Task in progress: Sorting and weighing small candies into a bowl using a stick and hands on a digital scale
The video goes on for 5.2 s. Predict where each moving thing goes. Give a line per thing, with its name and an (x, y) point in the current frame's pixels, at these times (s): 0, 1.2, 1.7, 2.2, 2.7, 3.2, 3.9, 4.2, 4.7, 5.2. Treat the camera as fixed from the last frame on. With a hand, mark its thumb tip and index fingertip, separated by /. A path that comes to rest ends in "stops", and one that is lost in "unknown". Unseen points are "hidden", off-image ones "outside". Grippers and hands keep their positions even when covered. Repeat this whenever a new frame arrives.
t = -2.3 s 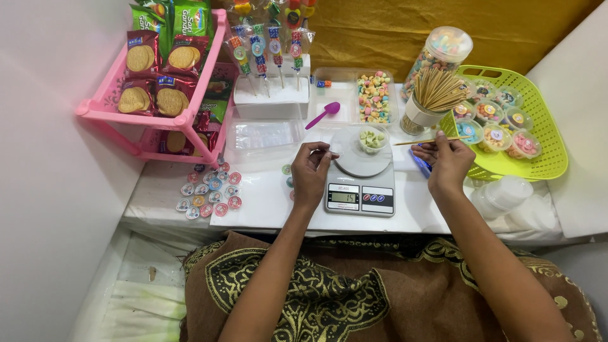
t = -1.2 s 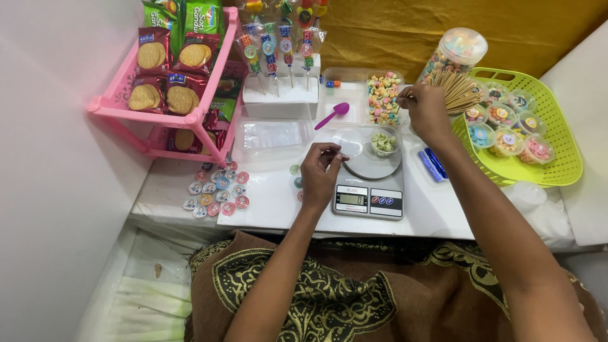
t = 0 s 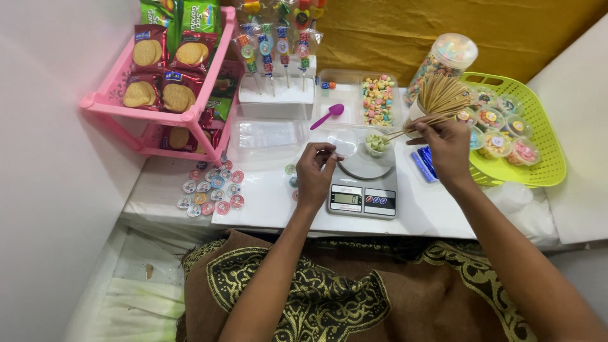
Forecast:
pair of thin wooden skewers: (418, 127) (396, 92) (396, 91) (390, 95) (404, 100) (398, 101) (393, 90) (390, 87) stops
right hand: (418, 122)/(412, 124) (391, 96)/(389, 96) (390, 91)/(391, 91) (385, 94)/(387, 101) (400, 97)/(397, 103) (393, 99)/(391, 101) (390, 91)/(388, 93) stops

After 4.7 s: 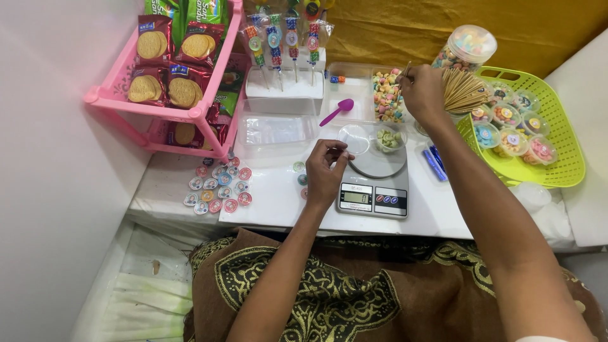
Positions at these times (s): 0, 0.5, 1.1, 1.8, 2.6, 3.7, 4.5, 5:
pair of thin wooden skewers: (404, 75) (404, 77) (399, 85) (407, 80) (409, 78) (403, 77) (431, 113) (447, 131)
right hand: (398, 81)/(403, 89) (399, 83)/(401, 88) (394, 87)/(400, 95) (399, 83)/(405, 92) (404, 80)/(409, 87) (399, 81)/(405, 86) (436, 102)/(434, 105) (455, 126)/(442, 122)

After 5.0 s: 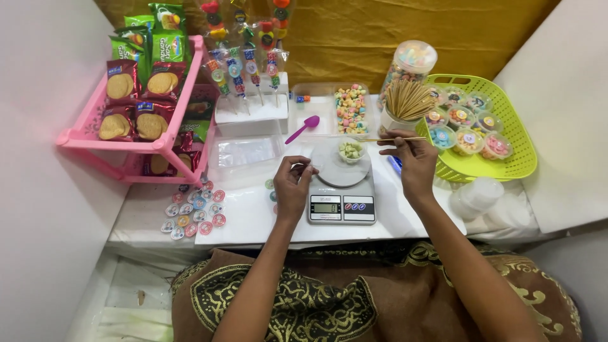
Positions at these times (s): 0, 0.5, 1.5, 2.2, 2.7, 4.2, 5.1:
pair of thin wooden skewers: (393, 140) (411, 136) (395, 116) (377, 117) (383, 117) (383, 119) (384, 127)
left hand: (311, 168)/(310, 163) (314, 168)/(312, 162) (316, 176)/(313, 159) (316, 173)/(316, 154) stops
right hand: (399, 135)/(388, 132) (416, 133)/(406, 132) (387, 117)/(382, 113) (374, 117)/(370, 115) (381, 116)/(374, 118) (381, 112)/(379, 119) (386, 119)/(382, 121)

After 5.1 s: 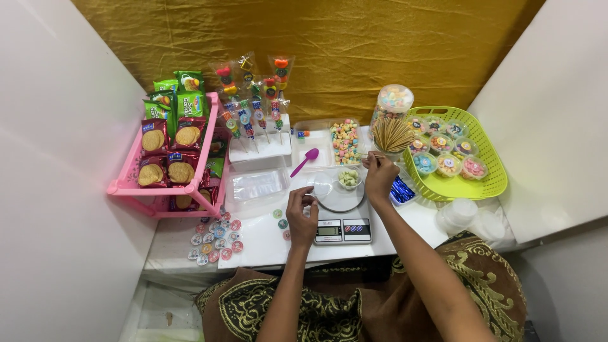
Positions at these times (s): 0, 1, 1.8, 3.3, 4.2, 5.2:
right hand: (371, 153)/(368, 154) (366, 157)/(362, 159) (371, 158)/(368, 157) (367, 155)/(363, 156) (367, 155)/(366, 153) (383, 155)/(377, 157)

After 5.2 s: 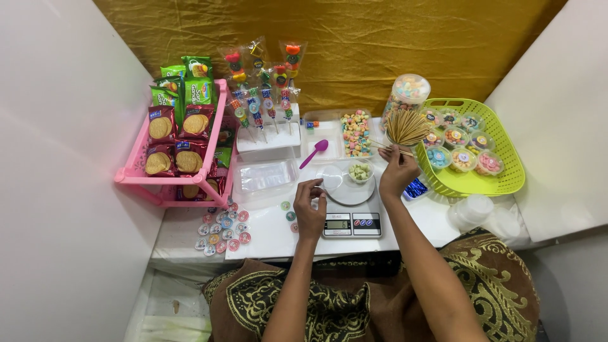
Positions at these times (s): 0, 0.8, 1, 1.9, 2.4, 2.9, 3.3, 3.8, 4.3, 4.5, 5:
pair of thin wooden skewers: (390, 148) (385, 164) (391, 146) (370, 144) (388, 144) (397, 139) (368, 121) (366, 104) (369, 105) (372, 104) (361, 108)
right hand: (396, 145)/(389, 147) (383, 158)/(378, 161) (385, 143)/(380, 145) (365, 142)/(361, 142) (388, 139)/(381, 142) (392, 136)/(386, 139) (362, 116)/(361, 119) (363, 102)/(362, 105) (366, 103)/(363, 106) (368, 101)/(365, 104) (358, 109)/(358, 111)

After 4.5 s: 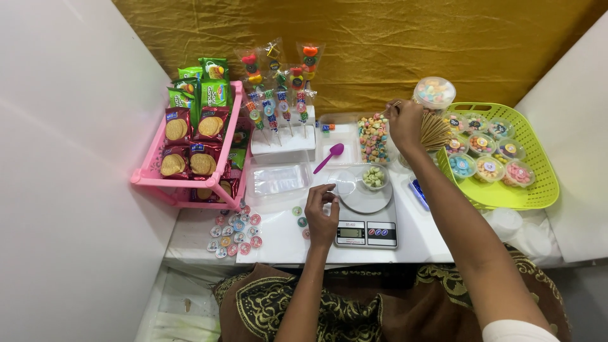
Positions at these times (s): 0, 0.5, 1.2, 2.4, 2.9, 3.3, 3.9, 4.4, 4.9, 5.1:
pair of thin wooden skewers: (391, 109) (379, 113) (384, 113) (394, 137) (385, 127) (381, 133) (380, 139) stops
right hand: (387, 106)/(384, 109) (376, 114)/(377, 116) (380, 112)/(380, 114) (389, 137)/(383, 135) (382, 126)/(376, 127) (380, 130)/(375, 132) (379, 135)/(372, 138) (384, 129)/(375, 134) (381, 136)/(374, 136) (384, 135)/(377, 134)

